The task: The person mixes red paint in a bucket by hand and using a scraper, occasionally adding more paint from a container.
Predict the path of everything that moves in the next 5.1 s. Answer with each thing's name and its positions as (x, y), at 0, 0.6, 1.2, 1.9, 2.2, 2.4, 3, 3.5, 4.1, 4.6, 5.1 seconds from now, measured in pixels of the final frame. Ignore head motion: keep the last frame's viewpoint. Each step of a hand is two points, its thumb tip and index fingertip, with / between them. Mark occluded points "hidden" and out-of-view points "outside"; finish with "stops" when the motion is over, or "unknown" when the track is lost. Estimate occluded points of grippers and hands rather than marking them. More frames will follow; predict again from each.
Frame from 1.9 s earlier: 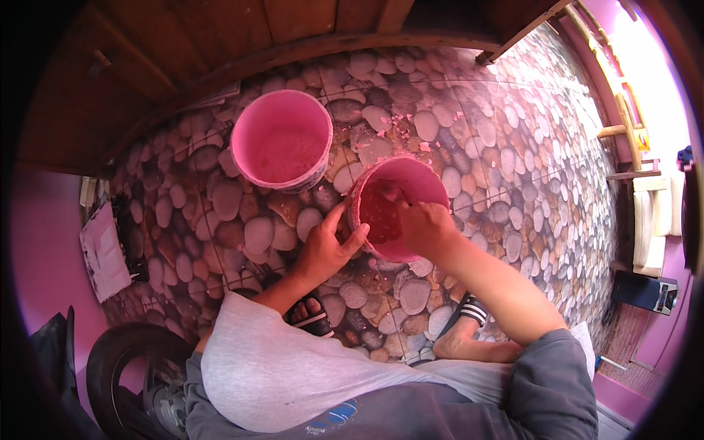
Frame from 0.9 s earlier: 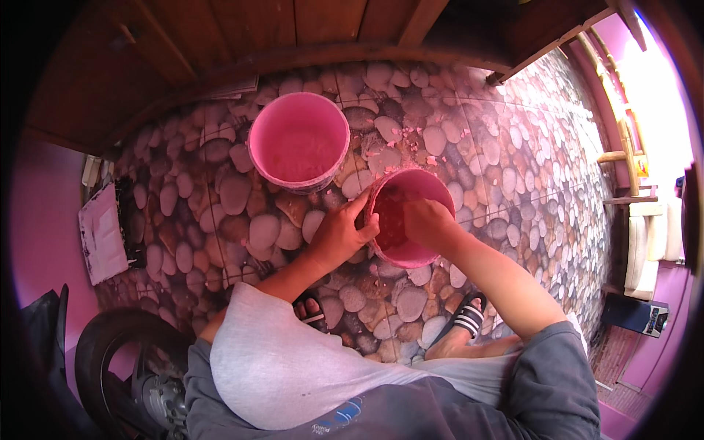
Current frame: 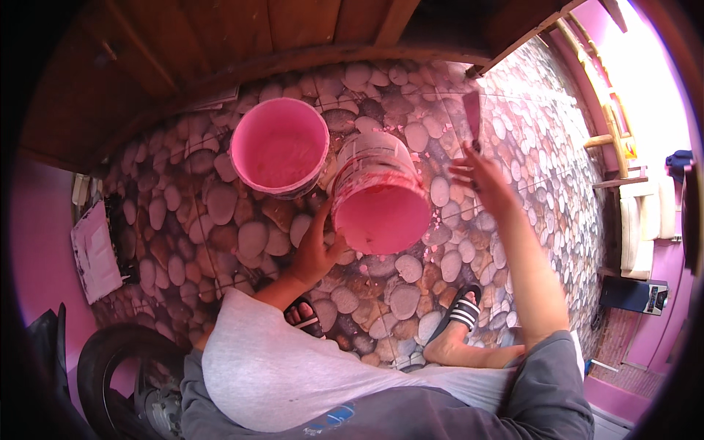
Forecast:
red and white Vinilex paint bucket: (378, 195) (363, 219) (363, 218) (362, 218) (365, 213) (356, 217) (358, 220) (365, 218) (360, 217) (359, 224) (368, 216)
paint scraper with dark handle: (474, 130) (462, 95) (554, 53) (487, 118) (446, 143) (516, 111) (528, 127) (584, 122) (441, 130) (441, 153) (440, 140)
left hand: (345, 236)/(331, 201) (337, 255)/(346, 214) unknown
right hand: (464, 143)/(460, 158) (445, 131)/(435, 126) (537, 38)/(528, 65) (452, 100)/(449, 131) (426, 126)/(418, 140) (471, 86)/(464, 116) (477, 95)/(463, 130) (549, 82)/(528, 116) (422, 115)/(413, 139) (412, 131)/(404, 146) (443, 124)/(433, 143)

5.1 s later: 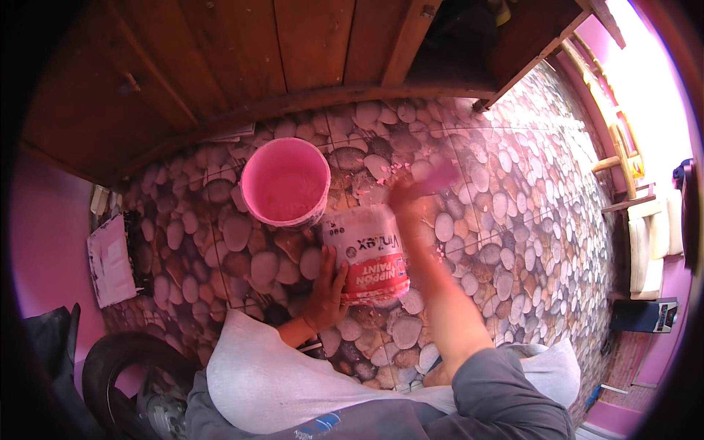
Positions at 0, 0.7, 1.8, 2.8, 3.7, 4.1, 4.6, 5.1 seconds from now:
red and white Vinilex paint bucket: (366, 253) (357, 260) (342, 257) (352, 257) (344, 250) (348, 246) (351, 242) (333, 239)
paint scraper with dark handle: (430, 183) (552, 169) (439, 179) (559, 173) (426, 201) (547, 151) (506, 147) (433, 198)
left hand: (346, 296)/(337, 262) (351, 307)/(332, 262) (343, 303)/(338, 264) (339, 295)/(351, 264) (338, 293)/(321, 253) (339, 288)/(326, 250) (341, 284)/(325, 245) (325, 284)/(307, 250)
right hand: (432, 167)/(423, 185) (498, 140)/(486, 169) (416, 170)/(411, 191) (513, 143)/(495, 164) (402, 192)/(401, 209) (508, 124)/(491, 154) (480, 128)/(470, 149) (417, 189)/(411, 204)

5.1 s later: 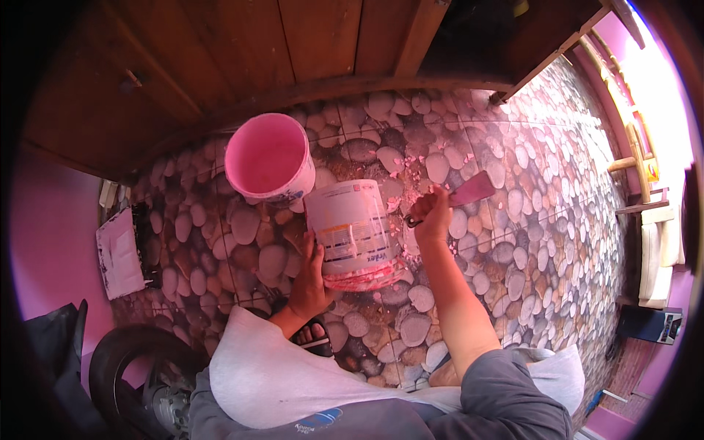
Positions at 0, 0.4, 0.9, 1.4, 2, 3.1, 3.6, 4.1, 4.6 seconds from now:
red and white Vinilex paint bucket: (350, 234) (364, 235) (360, 236) (362, 237) (368, 219) (261, 96) (252, 134) (265, 76) (374, 205)
paint scraper with dark handle: (455, 196) (444, 183) (527, 158) (505, 177) (517, 161) (364, 68) (308, 111) (357, 45) (412, 134)
left hand: (340, 280)/(323, 245) (355, 280)/(344, 232) (340, 274)/(335, 235) (343, 273)/(335, 236) (325, 217)/(332, 197) (164, 164)/(218, 117) (204, 157)/(216, 136) (163, 125)/(216, 95) (319, 190)/(331, 188)
right hand: (439, 186)/(432, 201) (418, 169)/(417, 190) (506, 129)/(481, 153) (482, 146)/(473, 174) (494, 148)/(499, 176) (336, 100)/(333, 104) (291, 164)/(297, 129) (322, 85)/(339, 73) (413, 134)/(423, 181)

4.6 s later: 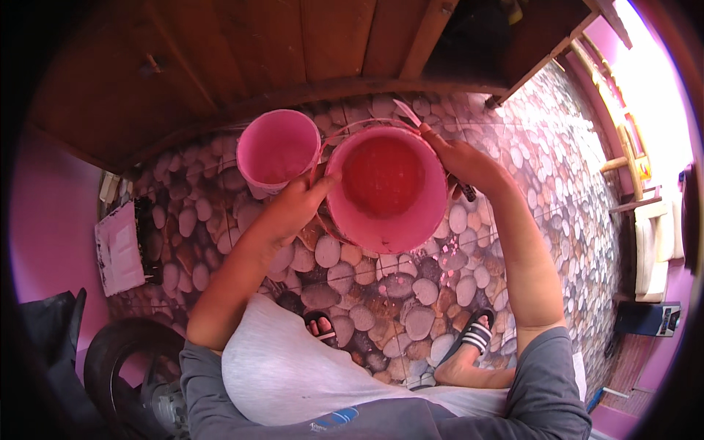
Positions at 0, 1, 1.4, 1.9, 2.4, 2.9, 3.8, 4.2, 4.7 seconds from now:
red and white Vinilex paint bucket: (386, 189) (392, 206) (390, 214) (393, 215) (374, 210) (374, 211) (377, 212) (375, 212) (368, 212)
paint scraper with dark handle: (420, 125) (432, 147) (428, 160) (434, 162) (414, 203) (534, 87) (451, 149) (442, 168) (424, 150)
left hand: (335, 175)/(344, 175) (344, 196)/(344, 190) (348, 200)/(337, 213) (356, 217)/(344, 216) (366, 249)/(338, 229) (391, 244)/(339, 206) (381, 240)/(338, 201) (380, 236)/(334, 191) (379, 237)/(331, 190)
right hand: (423, 124)/(429, 170) (437, 155)/(437, 197) (433, 166)/(434, 204) (435, 174)/(435, 203) (405, 223)/(422, 223) (489, 58)/(468, 91) (418, 138)/(421, 159) (416, 157)/(419, 177) (395, 145)/(393, 154)

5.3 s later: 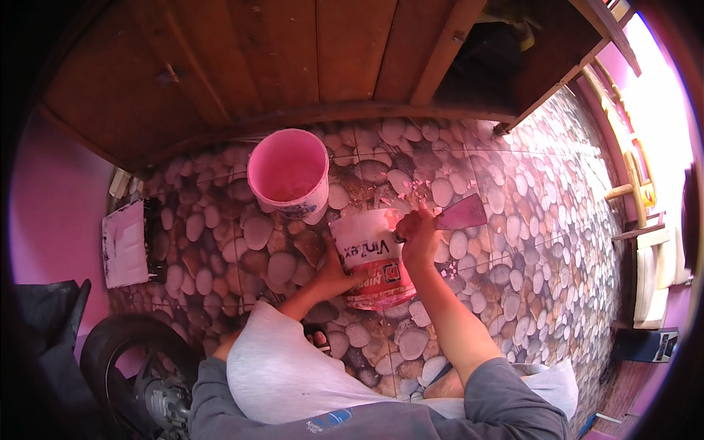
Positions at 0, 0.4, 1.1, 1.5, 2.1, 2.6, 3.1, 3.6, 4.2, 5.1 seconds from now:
red and white Vinilex paint bucket: (372, 257) (370, 260) (365, 259) (362, 257) (359, 254) (362, 251) (363, 251) (361, 251) (370, 245) (386, 227)
paint scraper with dark handle: (444, 219) (514, 156) (526, 156) (421, 198) (561, 182) (484, 181) (440, 208) (562, 175) (418, 217) (420, 177)
left hand: (372, 273)/(339, 229) (379, 270)/(328, 224) (360, 266)/(333, 218) (359, 261)/(321, 218) (363, 270)/(323, 220) (359, 264)/(330, 215) (354, 260)/(326, 218) (362, 265)/(335, 218) (363, 243)/(342, 212) (350, 178)/(368, 197)
right hand: (422, 205)/(421, 226) (488, 125)/(468, 156) (507, 124)/(476, 144) (396, 186)/(396, 204) (528, 136)/(518, 177) (458, 165)/(438, 167) (411, 194)/(413, 210) (538, 134)/(521, 166) (400, 231)/(406, 249) (413, 189)/(421, 210)

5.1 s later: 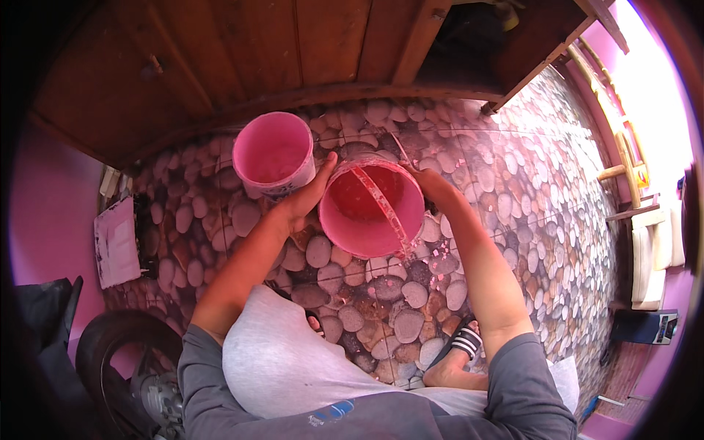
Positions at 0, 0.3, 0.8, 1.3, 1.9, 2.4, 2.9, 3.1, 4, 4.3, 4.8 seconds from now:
red and white Vinilex paint bucket: (372, 206) (367, 193) (236, 112) (269, 87) (372, 228) (374, 238) (365, 234) (367, 239) (370, 246) stops
paint scraper with dark handle: (404, 154) (405, 127) (279, 68) (309, 23) (401, 166) (400, 173) (413, 193) (395, 248) (359, 259) (364, 259) hidden
left hand: (332, 156)/(351, 176) (326, 137)/(340, 154) (210, 154)/(194, 106) (216, 109)/(235, 94) (315, 191)/(359, 206) (346, 226)/(340, 216) (326, 244)/(318, 216) (327, 251)/(317, 223) (329, 271)/(320, 238) stops
right hand: (397, 166)/(407, 188) (399, 140)/(413, 171) (264, 103)/(292, 73) (289, 60)/(327, 53) (403, 172)/(422, 208) (397, 186)/(418, 205) (456, 221)/(456, 198) (431, 264)/(414, 240) (366, 271)/(361, 266) (377, 283)/(378, 283) (366, 279)/(368, 281)

